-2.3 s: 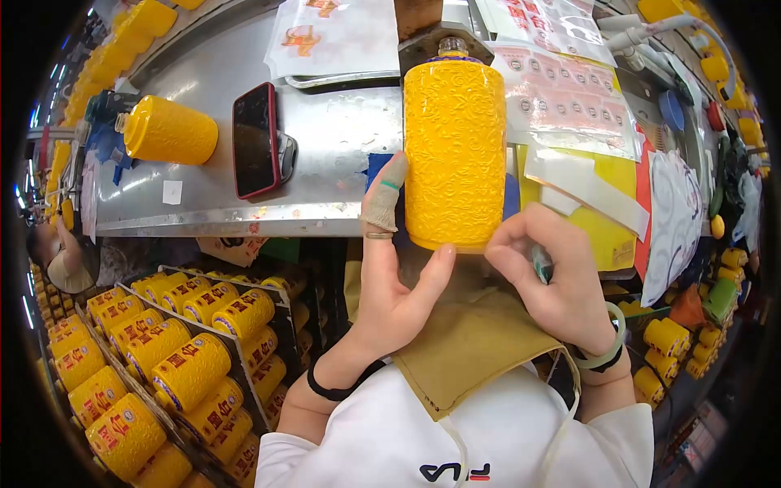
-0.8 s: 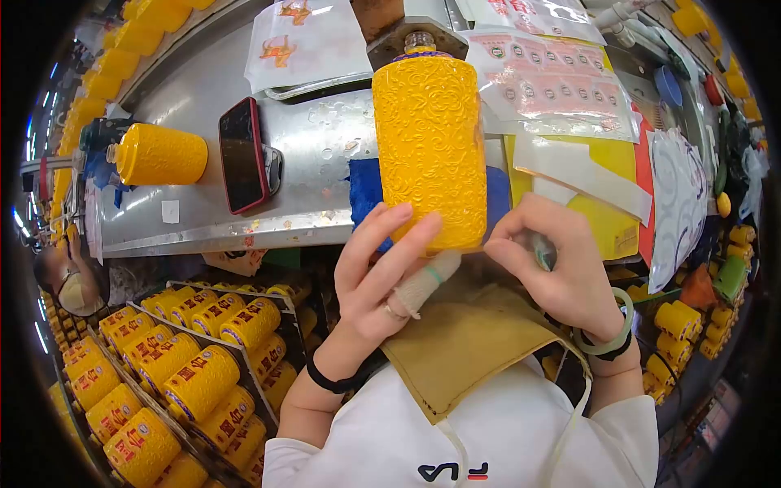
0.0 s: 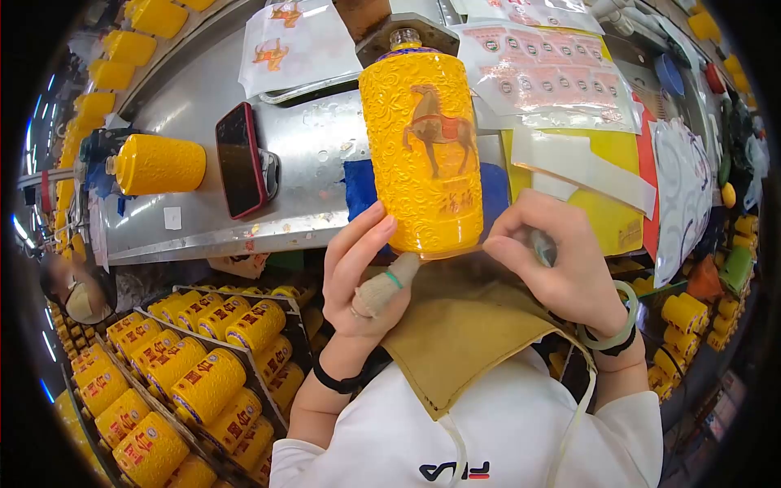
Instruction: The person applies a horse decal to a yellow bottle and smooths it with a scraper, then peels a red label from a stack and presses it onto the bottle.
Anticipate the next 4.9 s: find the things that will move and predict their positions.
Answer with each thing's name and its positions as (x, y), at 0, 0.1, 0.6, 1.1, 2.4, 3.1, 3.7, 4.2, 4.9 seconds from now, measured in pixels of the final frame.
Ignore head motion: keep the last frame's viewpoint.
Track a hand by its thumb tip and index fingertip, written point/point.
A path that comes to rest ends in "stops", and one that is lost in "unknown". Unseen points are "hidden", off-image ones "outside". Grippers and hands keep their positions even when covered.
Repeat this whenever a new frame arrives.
green and black scraper: (542, 246) (543, 246) (540, 245) (538, 244) (542, 244) (544, 242) (529, 248) (528, 249) (523, 244)
left hand: (414, 249)/(415, 245) (411, 250)/(420, 250) (420, 252)/(412, 243) (419, 252)/(394, 238) (410, 250)/(384, 237) (414, 253)/(376, 232) (415, 246)/(418, 243) (431, 256)/(447, 252) (417, 251)/(394, 228)

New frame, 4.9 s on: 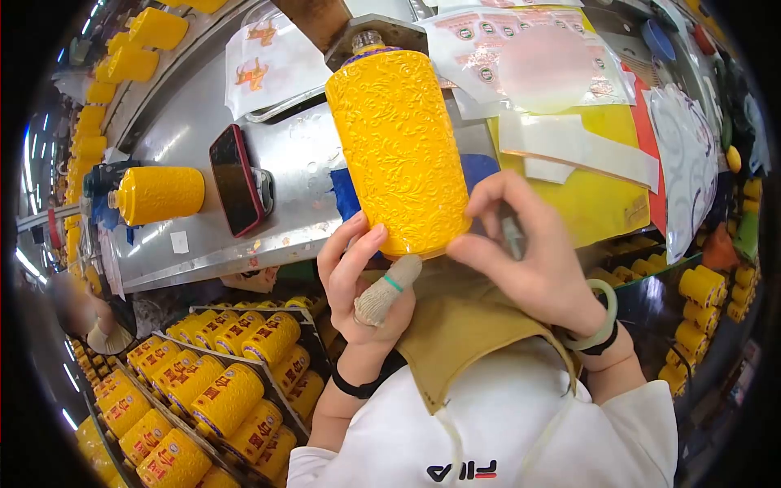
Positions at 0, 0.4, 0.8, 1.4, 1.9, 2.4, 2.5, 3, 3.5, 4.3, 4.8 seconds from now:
green and black scraper: (512, 235) (529, 230) (585, 215) (548, 225) (559, 223) (476, 101) (447, 99) (387, 191) (466, 72) (364, 105) (433, 111)
left hand: (406, 252)/(376, 232) (422, 252)/(426, 242) (418, 247)/(438, 242) (447, 244)/(454, 234) (452, 240)/(439, 242) (450, 235)/(346, 171) (442, 232)/(340, 162) (447, 235)/(340, 168) (435, 231)/(374, 142) (431, 229)/(347, 161) (370, 140)/(333, 91)
right hand: (462, 240)/(478, 218) (486, 220)/(488, 217) (562, 176)/(542, 183) (529, 186)/(502, 183) (575, 171)/(520, 170) (499, 103)/(480, 57) (474, 84)/(446, 47) (435, 224)/(380, 209) (498, 72)/(453, 21) (401, 101)/(339, 66) (444, 82)/(416, 49)

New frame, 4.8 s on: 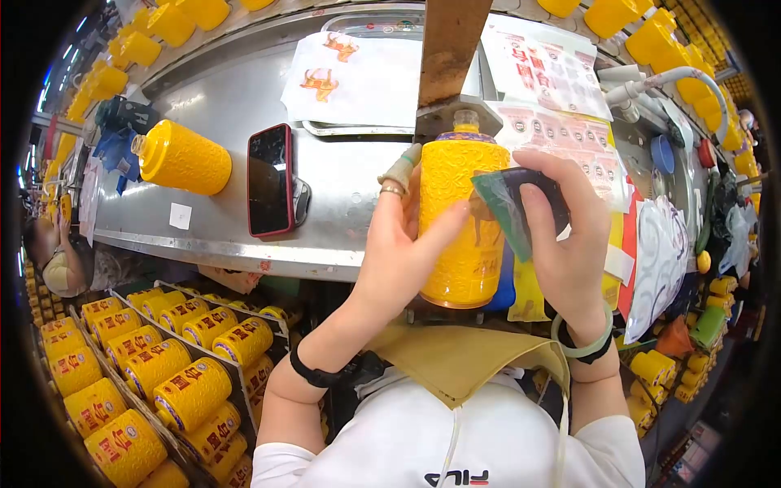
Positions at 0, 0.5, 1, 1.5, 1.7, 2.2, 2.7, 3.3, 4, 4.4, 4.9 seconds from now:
green and black scraper: (519, 207) (518, 206) (483, 202) (545, 183) (556, 190) (520, 142) (507, 207) (550, 210) (549, 202) (479, 207) (519, 188)
left hand: (464, 210)/(428, 150) (464, 208)/(425, 148) (425, 219)/(415, 153) (473, 293)/(448, 192) (472, 290)/(468, 209) (473, 292)/(459, 212) (472, 294)/(444, 205) (481, 298)/(452, 198) (469, 280)/(479, 213) (476, 291)/(436, 205) (479, 294)/(419, 212)
right hand: (531, 189)/(525, 161) (530, 189)/(524, 159) (506, 202)/(483, 172) (563, 174)/(545, 136) (571, 176)/(563, 143) (533, 152)/(521, 122) (531, 180)/(526, 154) (563, 195)/(560, 177) (556, 193)/(550, 165) (501, 196)/(496, 158) (510, 217)/(504, 182)

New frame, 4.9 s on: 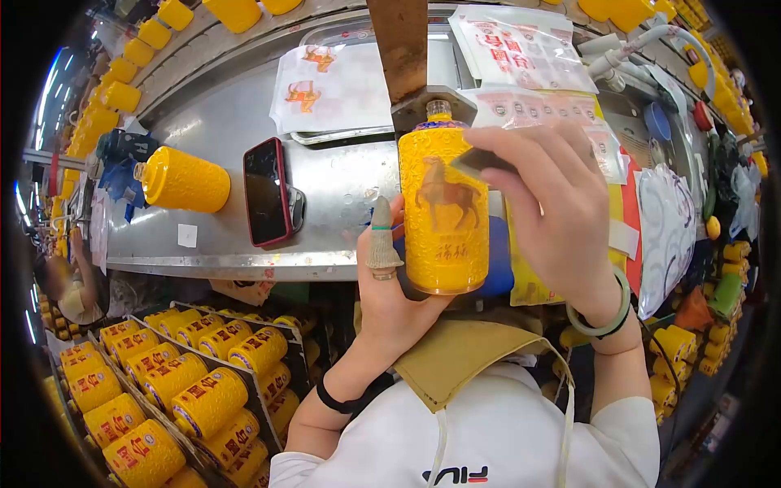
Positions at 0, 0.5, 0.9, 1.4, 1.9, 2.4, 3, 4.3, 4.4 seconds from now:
yellow embossed bottle with horse decal: (444, 207) (445, 208) (456, 206) (457, 205) (458, 201) (463, 195) (472, 180) (510, 162) (485, 179)
green and black scraper: (483, 163) (523, 169) (590, 182) (577, 219) (555, 107) hidden hidden hidden hidden
gold-striped decal sheet: hidden hidden hidden hidden hidden (634, 156) (628, 159) (614, 150) (616, 150)
left hand: (470, 278)/(397, 202) (459, 274)/(393, 201) (453, 275)/(424, 239) (463, 278)/(417, 223) (461, 281)/(415, 225) (482, 286)/(412, 229) (492, 282)/(418, 226) (509, 273)/(437, 233) (494, 285)/(418, 235)
right hand: (481, 195)/(465, 159) (532, 165)/(539, 134) (602, 175)/(610, 150) (551, 215)/(552, 195) (547, 108)/(546, 95) (635, 116)/(632, 119) (612, 138)/(612, 128) (617, 147)/(614, 138) (620, 144)/(616, 132)

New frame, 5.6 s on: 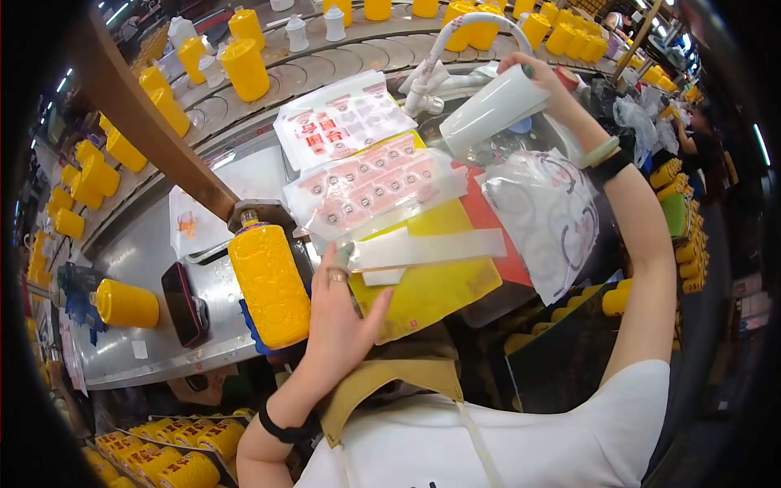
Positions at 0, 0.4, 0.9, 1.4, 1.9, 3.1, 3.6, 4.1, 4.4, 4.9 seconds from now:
yellow embossed bottle with horse decal: (269, 283) (269, 283) (269, 283) (269, 283) (269, 283) (269, 283) (269, 283) (269, 283) (269, 283) (238, 278)
green and black scraper: (527, 72) (506, 116) (474, 181) (410, 206) (596, 201) hidden hidden hidden hidden (399, 136)
gold-striped decal sheet: (492, 111) (551, 170) (458, 245) (428, 257) stops
long white backing paper strip: (427, 249) (426, 247) (364, 242) (348, 230) (523, 183) (490, 243) stops
red Chinese-character label: (330, 128) (330, 128) (330, 128) (330, 128) (330, 128) (343, 127) (394, 126) (392, 126) (406, 128) (394, 154)
left hand: (382, 295)/(348, 253) (363, 258)/(341, 244) (325, 260)/(299, 215) (329, 264)/(289, 205) (288, 269)/(237, 209) (196, 306)/(175, 282) (198, 294)/(181, 270) (206, 289)/(187, 264) (206, 288)/(186, 263) (263, 295)/(228, 260)
right hand: (505, 81)/(501, 74) (543, 129)/(541, 120) (467, 202)/(459, 197) (392, 240)/(357, 202) (554, 206)/(549, 198) (367, 133)/(347, 129) (456, 124)/(451, 125) (403, 119)/(418, 121) (401, 130)/(417, 131) (374, 147)/(384, 154)

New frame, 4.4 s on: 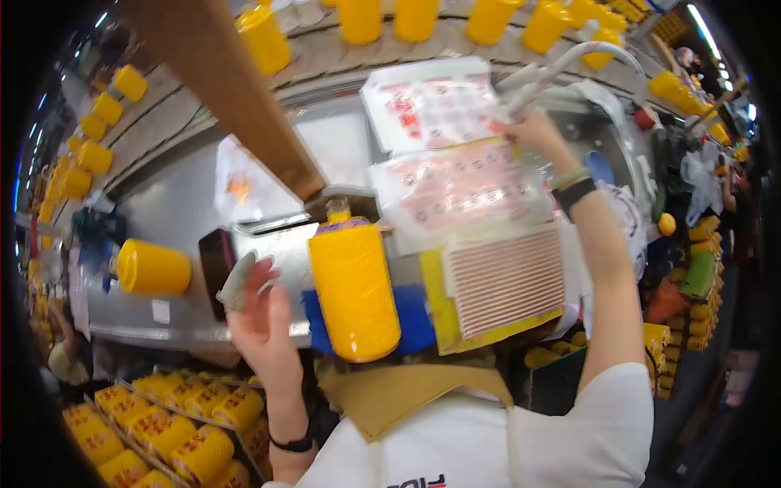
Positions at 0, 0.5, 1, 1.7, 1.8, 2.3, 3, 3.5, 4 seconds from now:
green and black scraper: hidden (525, 155) (418, 322) (435, 285) (428, 272) (391, 232) (403, 250) (398, 267) (397, 265)
red Chinese-character label: (498, 127) (501, 164) (354, 258) (365, 271) (366, 271) (368, 277) (370, 280) stops
left hand: (279, 291)/(252, 256) (348, 304)/(307, 256) (281, 285)/(303, 252) (346, 304)/(316, 247) (344, 301)/(315, 247) (350, 298)/(324, 251) (323, 283)/(303, 237) (331, 275)/(310, 232) (326, 273)/(309, 232)
right hand: (499, 132)/(512, 135) (496, 160)/(500, 167) (374, 293)/(353, 279) (396, 274)/(400, 269) (387, 252)/(395, 250) (342, 241)/(372, 236) (365, 248)/(383, 249) (356, 272)/(382, 267) (357, 269)/(379, 263)

